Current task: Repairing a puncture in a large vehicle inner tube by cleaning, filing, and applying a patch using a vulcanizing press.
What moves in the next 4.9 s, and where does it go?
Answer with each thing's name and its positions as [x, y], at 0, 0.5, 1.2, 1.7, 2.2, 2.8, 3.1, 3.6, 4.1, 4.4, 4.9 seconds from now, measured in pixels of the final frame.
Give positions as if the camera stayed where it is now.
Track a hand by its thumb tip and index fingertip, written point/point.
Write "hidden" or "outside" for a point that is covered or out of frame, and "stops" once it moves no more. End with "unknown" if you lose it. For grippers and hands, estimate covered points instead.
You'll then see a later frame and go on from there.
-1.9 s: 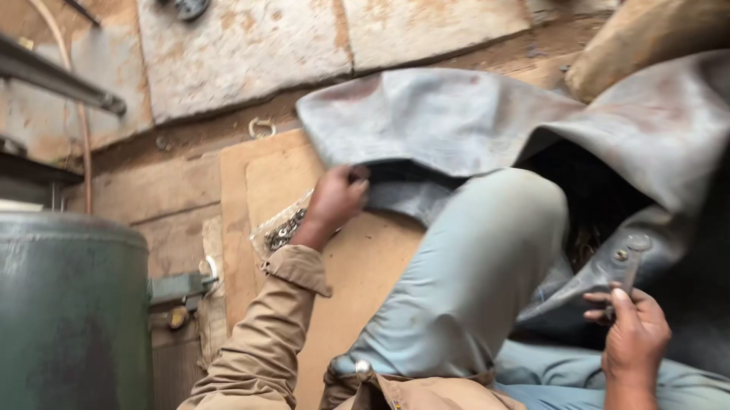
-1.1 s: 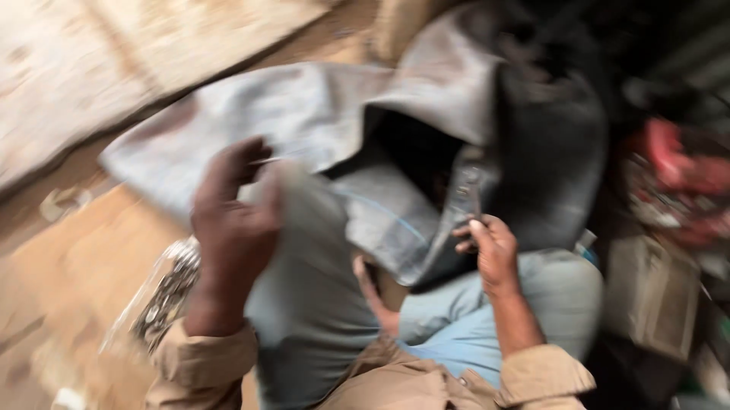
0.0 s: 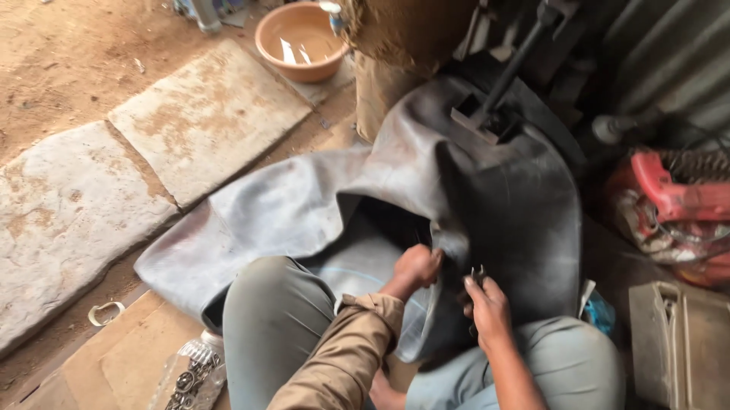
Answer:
grey rubber inner tube: [394, 205] [389, 196] [389, 200] [395, 203] [393, 204] [401, 209] [402, 211] [406, 208] [407, 197] stops
small open-end wrench: [476, 287] [472, 285] [467, 288] [467, 286] [464, 287] [466, 289] [466, 289] [490, 287] [483, 280] [488, 275] [483, 247]
left hand: [441, 249]/[433, 276] [444, 255]/[425, 252] [433, 253]/[425, 258] [427, 253]/[429, 274] [428, 251]/[428, 262] [429, 256]/[423, 265] [432, 256]/[420, 259] [427, 253]/[420, 269] [474, 280]/[473, 285] [493, 294]/[485, 285] [502, 271]/[480, 262]
right hand: [467, 280]/[463, 287] [463, 280]/[458, 282] [461, 284]/[458, 283] [458, 283]/[455, 289] [455, 284]/[452, 289] [458, 286]/[457, 290] [457, 286]/[456, 291] [485, 297]/[491, 276] [486, 279]/[489, 275] [491, 275]/[481, 275] [613, 310]/[612, 300]

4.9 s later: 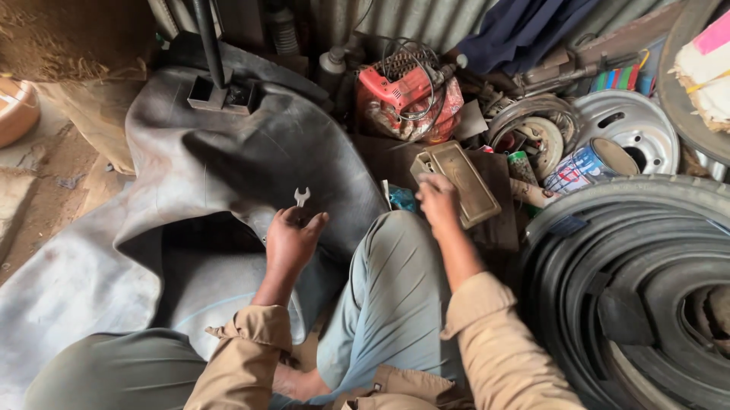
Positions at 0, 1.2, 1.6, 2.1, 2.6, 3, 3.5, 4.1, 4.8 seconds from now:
grey rubber inner tube: [194, 205] [194, 205] [194, 205] [194, 205] [204, 229] [212, 218] [210, 209] [180, 226] [199, 197]
small open-end wrench: [300, 206] [278, 232] [243, 263] [279, 265] [291, 266] [300, 267] [253, 271] [265, 293] [315, 228]
crumpled blue and white packet: [399, 197] [399, 197] [407, 196] [417, 195] [427, 194] [418, 243] [366, 284] [363, 274] [360, 260]
left hand: [325, 215]/[308, 219] [299, 232]/[287, 237] [260, 272]/[249, 270] [290, 268]/[281, 273] [315, 268]/[305, 273] [326, 274]/[277, 269] [266, 289]/[245, 279] [263, 301]/[254, 307] [334, 221]/[329, 231]
right hand: [423, 184]/[419, 178] [428, 191]/[426, 186] [385, 214]/[381, 192] [414, 220]/[408, 204] [437, 190]/[438, 188] [435, 207]/[423, 210] [350, 241]/[375, 254] [301, 255]/[314, 256] [356, 227]/[357, 238]

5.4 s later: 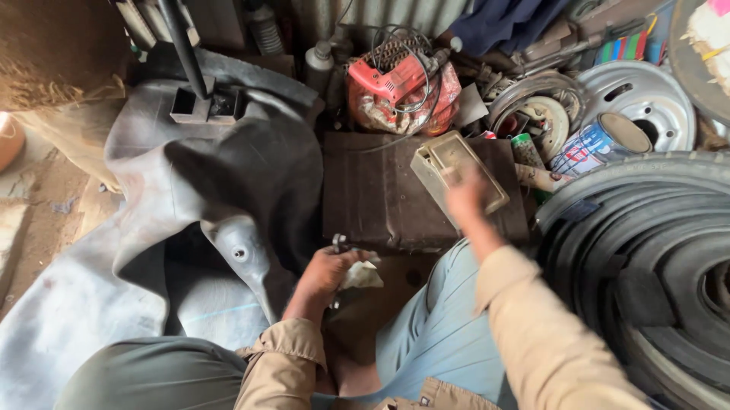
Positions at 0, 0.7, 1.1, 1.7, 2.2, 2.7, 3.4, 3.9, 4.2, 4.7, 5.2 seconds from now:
small open-end wrench: [338, 249] [300, 231] [275, 225] [326, 221] [319, 231] [359, 258] [310, 221] [327, 114] [331, 109] stops
beige plastic lidded box: [456, 173] [409, 190] [407, 201] [399, 307] [383, 308] [381, 315] stops
crumpled blue and white packet: [362, 274] [333, 241] [315, 237] [357, 243] [350, 251] [378, 274] [417, 256] [423, 195] [347, 217] hidden hidden
brown metal toolbox lid: [416, 191] [416, 191] [416, 191] [416, 191] [416, 191] [416, 191] [433, 204] [458, 144] [463, 140] stops
left hand: [364, 253]/[368, 254] [321, 221]/[324, 228] [301, 215]/[302, 221] [350, 221]/[351, 226] [341, 228]/[343, 231] [369, 252]/[374, 268] [322, 220]/[308, 222] [333, 111]/[320, 118] stops
right hand: [448, 172]/[461, 164] [415, 189]/[419, 189] [419, 201]/[419, 199] [407, 309]/[407, 298] [392, 306]/[391, 302] [371, 278]/[368, 268] [420, 254]/[419, 247] [426, 191]/[419, 182] [353, 213]/[348, 193] [332, 238]/[339, 238] [394, 203]/[411, 202]

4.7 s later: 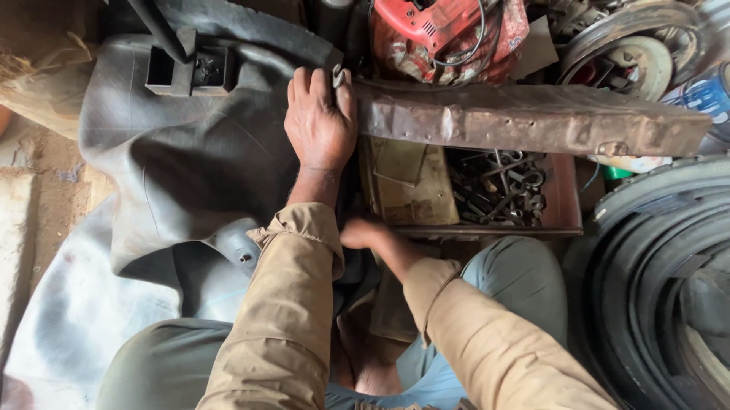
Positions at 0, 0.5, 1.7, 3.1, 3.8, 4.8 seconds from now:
grey rubber inner tube: [171, 216] [171, 216] [171, 216] [171, 216] [171, 216] [184, 234]
small open-end wrench: [339, 79] [338, 76] [359, 192] hidden hidden hidden
brown metal toolbox lid: [519, 118] [513, 117] [548, 184] [526, 393] stops
left hand: [346, 76]/[330, 86] [345, 78]/[331, 84] [378, 188]/[385, 188] [392, 275]/[380, 268] [372, 283]/[353, 275] [295, 302]/[280, 300]
right hand: [352, 219]/[360, 217] [421, 172]/[440, 168] [487, 128]/[464, 146] [423, 261]/[437, 245] [436, 286]/[443, 273] [243, 279]/[276, 258]

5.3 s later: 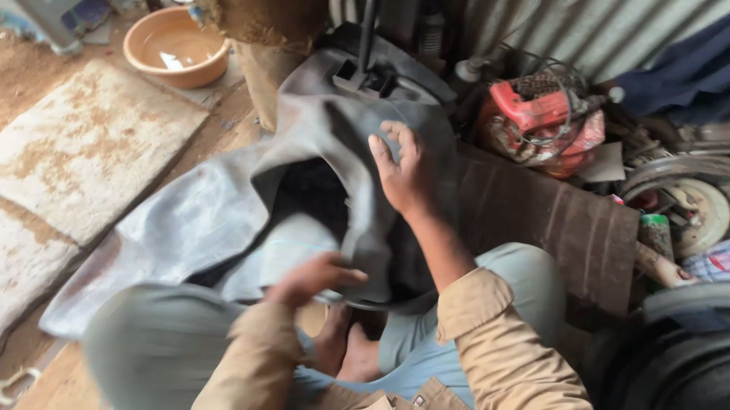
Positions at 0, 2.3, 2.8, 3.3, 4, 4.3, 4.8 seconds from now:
grey rubber inner tube: [319, 165] [245, 196] [248, 185] [282, 190] stops
left hand: [363, 279]/[355, 276] outside outside unknown
right hand: [373, 138]/[384, 126] [317, 193]/[332, 163] [313, 179]/[329, 147] [337, 145]/[353, 124] [348, 120]/[373, 86] stops

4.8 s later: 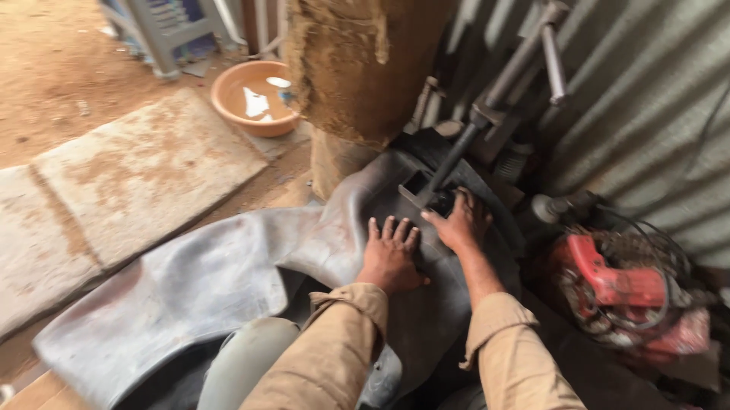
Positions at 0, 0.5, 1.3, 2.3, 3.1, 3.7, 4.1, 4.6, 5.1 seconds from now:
metal press screw with T-handle: [549, 20] [549, 20] [549, 20] [549, 20] [555, 16] [537, 32] [548, 4] [539, 1] [517, 42]
left hand: [429, 284]/[415, 226] [430, 288]/[419, 229] [428, 286]/[417, 227] [414, 276]/[408, 223] [506, 7]/outside [472, 60]/[465, 49] outside outside [452, 45]/[464, 10]
right hand: [423, 215]/[457, 190] [430, 218]/[465, 191] [430, 218]/[463, 191] [547, 124]/[572, 89] [563, 91]/[547, 82] [594, 11]/[578, 13] [428, 57]/[457, 14] [494, 83]/[490, 98] [655, 53]/[624, 88]

